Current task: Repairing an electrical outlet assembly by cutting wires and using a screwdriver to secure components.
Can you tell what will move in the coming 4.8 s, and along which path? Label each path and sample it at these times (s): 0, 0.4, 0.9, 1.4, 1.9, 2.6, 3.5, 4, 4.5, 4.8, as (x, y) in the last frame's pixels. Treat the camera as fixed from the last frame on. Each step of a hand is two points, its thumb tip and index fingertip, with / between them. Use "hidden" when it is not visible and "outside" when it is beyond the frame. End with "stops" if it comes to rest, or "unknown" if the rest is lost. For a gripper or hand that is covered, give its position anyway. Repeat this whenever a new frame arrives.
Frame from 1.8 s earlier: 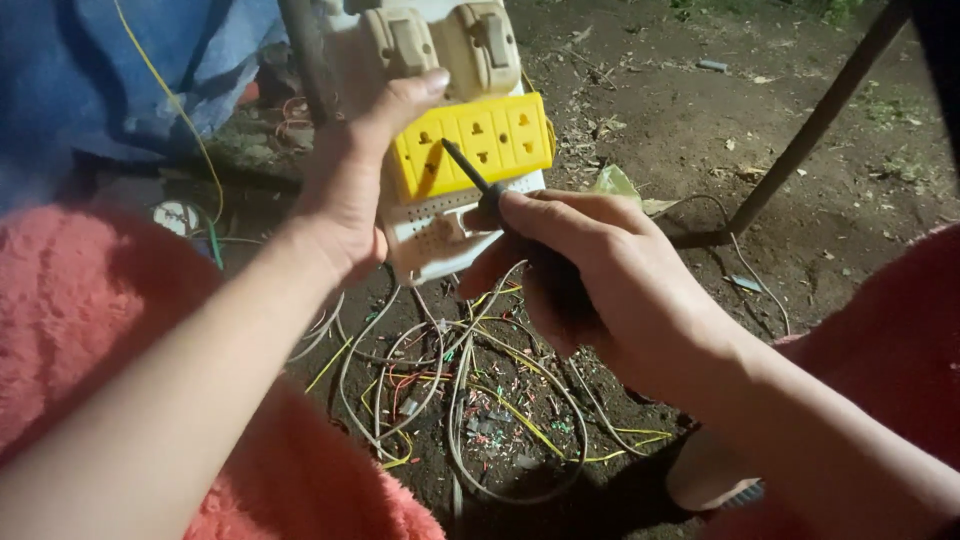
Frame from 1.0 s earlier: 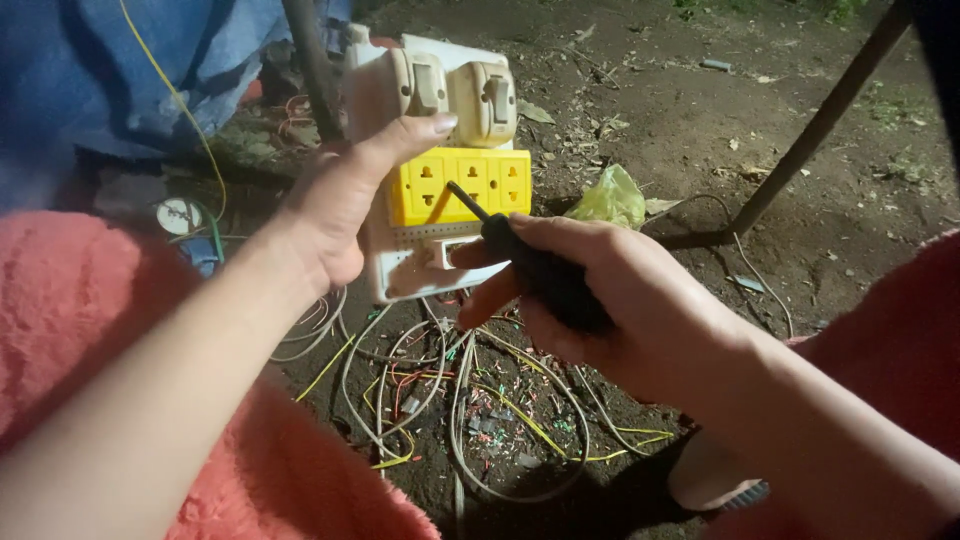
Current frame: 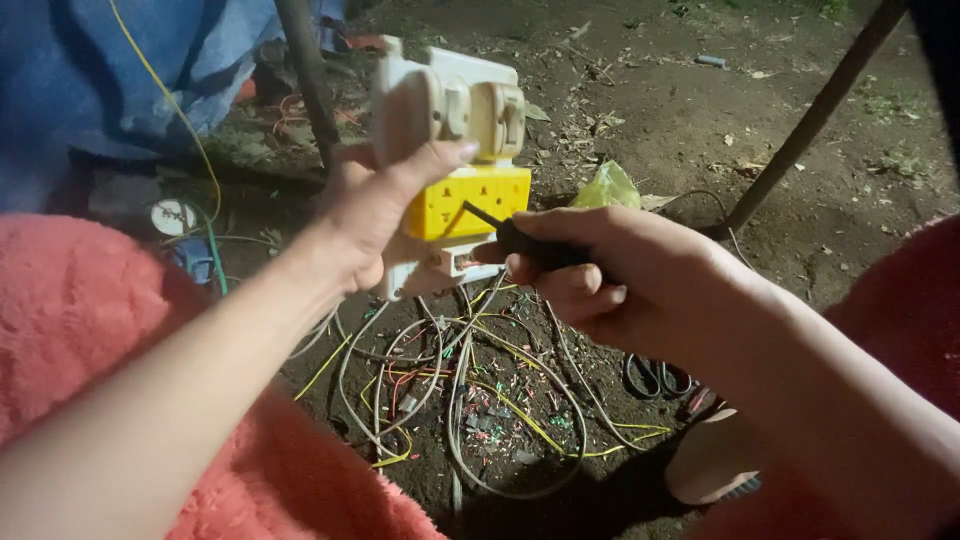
left hand: (462, 161)/(463, 165) (475, 188)/(464, 205) (462, 161)/(444, 184) (467, 148)/(454, 174) (472, 163)/(460, 170) (463, 147)/(460, 155) (417, 111)/(423, 101) (390, 78)/(407, 65) (409, 86)/(411, 89) (444, 118)/(438, 115)
right hand: (531, 227)/(530, 249) (527, 275)/(520, 282) (534, 246)/(523, 230) (554, 212)/(535, 220) (534, 258)/(513, 239) (534, 238)/(510, 254) (579, 168)/(560, 211) (558, 174)/(510, 227) (552, 177)/(504, 239) (560, 189)/(513, 221)

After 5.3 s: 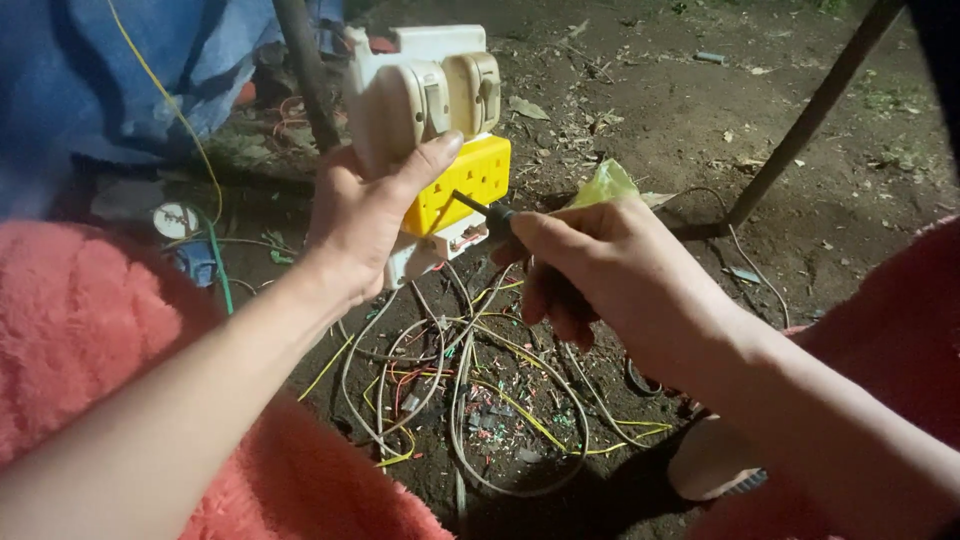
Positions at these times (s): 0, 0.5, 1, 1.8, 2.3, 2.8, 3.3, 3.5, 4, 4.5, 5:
left hand: (447, 150)/(443, 158) (448, 161)/(437, 163) (456, 147)/(448, 139) (457, 175)/(447, 189) (482, 173)/(483, 162) (473, 176)/(465, 183) (401, 110)/(432, 122) (385, 104)/(421, 101) (340, 111)/(373, 100) (333, 111)/(349, 127) (331, 120)/(342, 112)
right hand: (520, 229)/(499, 278) (550, 232)/(515, 214) (558, 209)/(503, 213) (518, 264)/(483, 217) (539, 227)/(530, 243) (536, 242)/(516, 254) (550, 184)/(538, 167) (550, 189)/(530, 186) (527, 196)/(504, 225) (513, 194)/(499, 232) (518, 183)/(509, 233)

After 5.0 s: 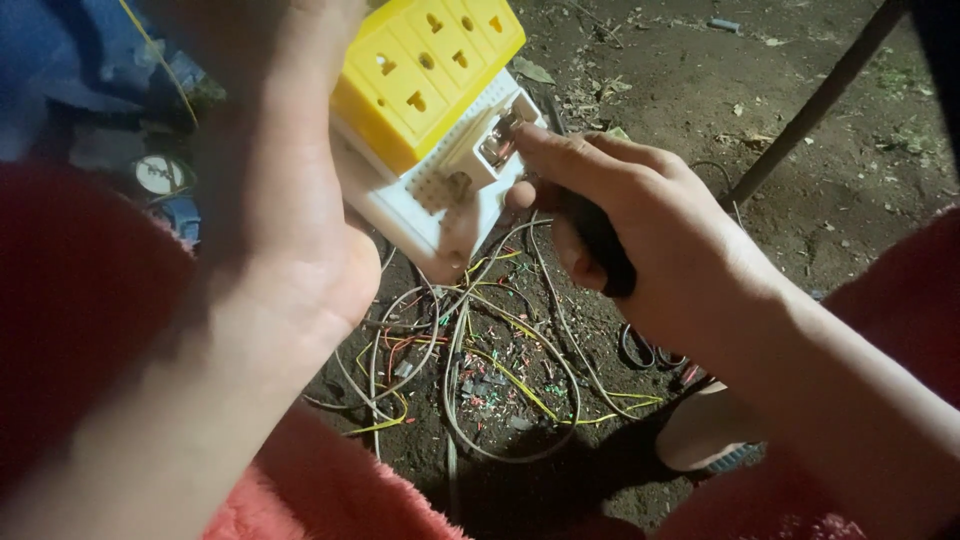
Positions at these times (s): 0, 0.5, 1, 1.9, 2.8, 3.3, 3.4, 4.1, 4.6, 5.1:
left hand: (340, 30)/(344, 45) (337, 19)/(352, 23) (334, 23)/(369, 18) (329, 18)/(370, 21) (320, 19)/(357, 32) (312, 46)/(318, 29) (313, 49)/(325, 41) outside/(343, 1) outside (394, 59)/(416, 76)
right hand: (538, 137)/(523, 193) (537, 139)/(516, 206) (534, 138)/(524, 203) (553, 142)/(536, 181) (683, 52)/(587, 42) (632, 137)/(615, 149) (651, 157)/(641, 161) (763, 328)/(780, 316) (663, 204)/(653, 181) (583, 184)/(579, 235)

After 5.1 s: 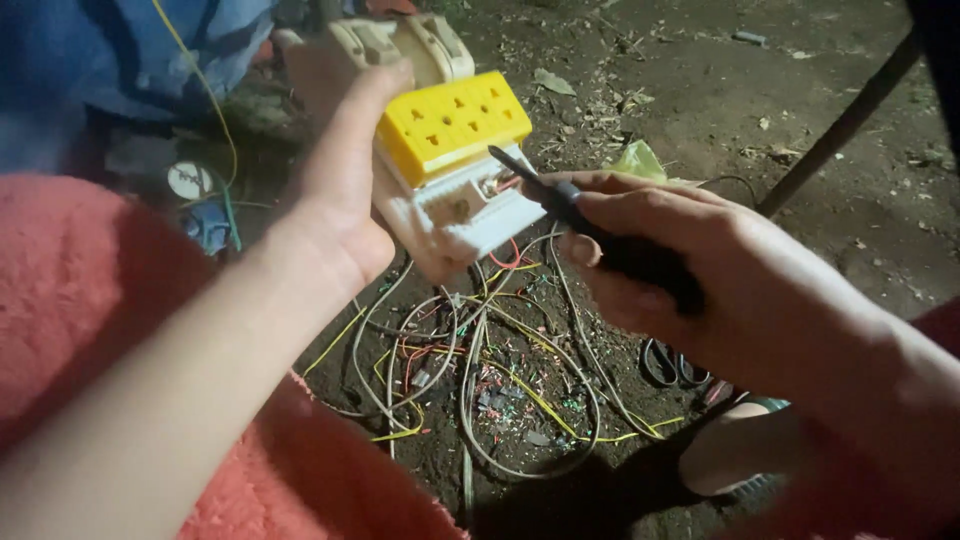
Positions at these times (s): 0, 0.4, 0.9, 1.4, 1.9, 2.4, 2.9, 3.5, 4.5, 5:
left hand: (408, 76)/(428, 89) (426, 82)/(430, 89) (397, 81)/(404, 93) (397, 85)/(389, 61) (454, 146)/(433, 154) (454, 139)/(448, 166) (433, 140)/(419, 156) (457, 124)/(445, 143) (433, 119)/(414, 127) (392, 72)/(420, 68)
right hand: (594, 194)/(591, 244) (564, 198)/(541, 253) (549, 172)/(522, 231) (540, 188)/(480, 163) (556, 207)/(546, 241) (564, 252)/(512, 233) (559, 198)/(490, 183) (567, 185)/(533, 209) (546, 157)/(517, 155) (567, 152)/(558, 132)

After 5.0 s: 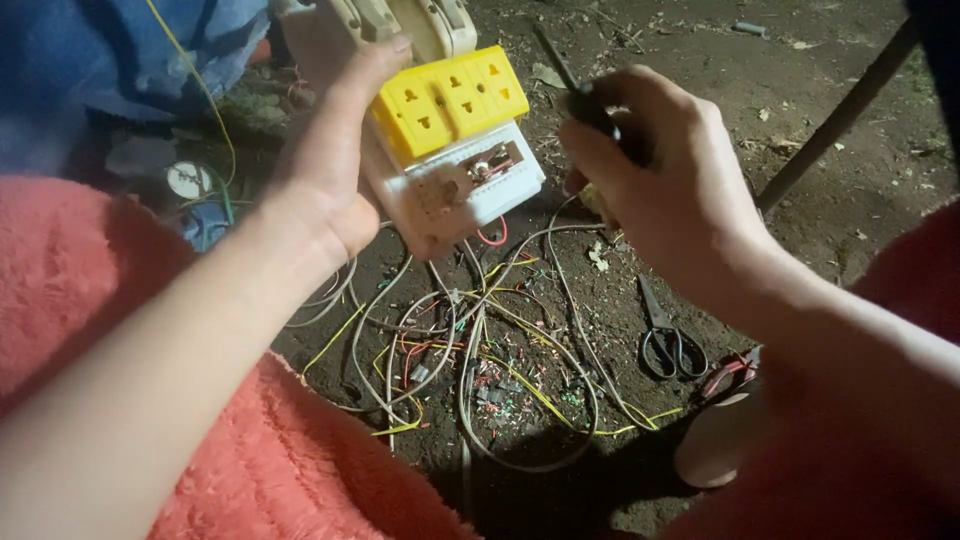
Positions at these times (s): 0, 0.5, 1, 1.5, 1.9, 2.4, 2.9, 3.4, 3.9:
left hand: (401, 55)/(429, 55) (413, 68)/(413, 70) (412, 57)/(418, 63) (404, 55)/(418, 62) (396, 48)/(413, 55) (411, 53)/(425, 62) (472, 123)/(469, 133) (469, 132)/(458, 163) (381, 48)/(407, 54)
right hand: (576, 138)/(567, 118) (535, 207)/(517, 163) (523, 204)/(491, 155) (548, 155)/(544, 197) (553, 149)/(524, 164) (549, 161)/(504, 138) (551, 195)/(526, 218) (570, 192)/(515, 186) (569, 132)/(531, 112)

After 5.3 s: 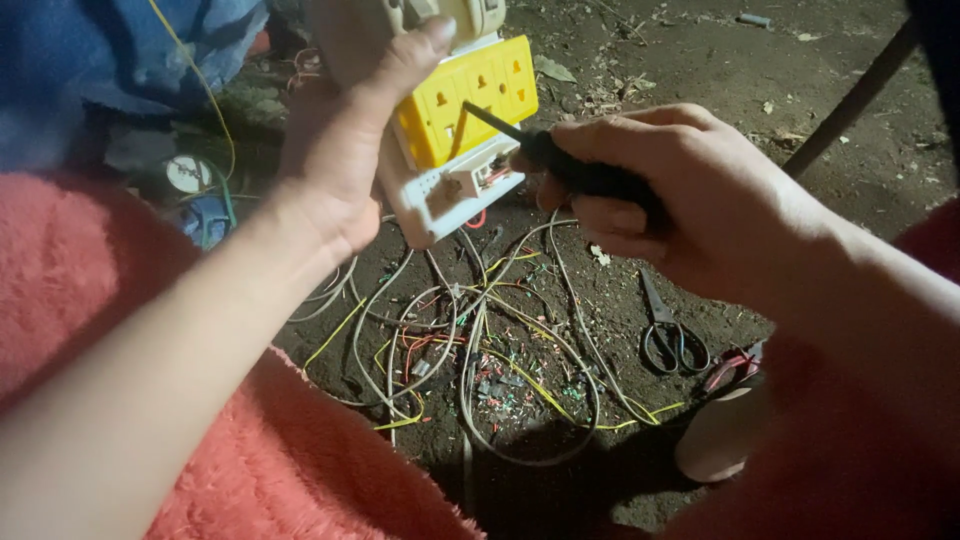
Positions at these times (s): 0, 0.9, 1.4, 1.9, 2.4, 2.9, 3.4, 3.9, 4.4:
left hand: (434, 59)/(440, 63) (499, 157)/(486, 161) (495, 111)/(475, 110) (498, 122)/(487, 108) (492, 133)/(468, 164) (487, 101)/(474, 130) (499, 127)/(479, 139) (486, 137)/(465, 156) (500, 115)/(484, 117)
right hand: (576, 129)/(557, 183) (568, 216)/(548, 202) (552, 226)/(553, 260) (572, 202)/(566, 225) (545, 200)/(548, 206) (579, 190)/(551, 219) (559, 225)/(555, 253) (586, 197)/(528, 169) (616, 177)/(601, 177)

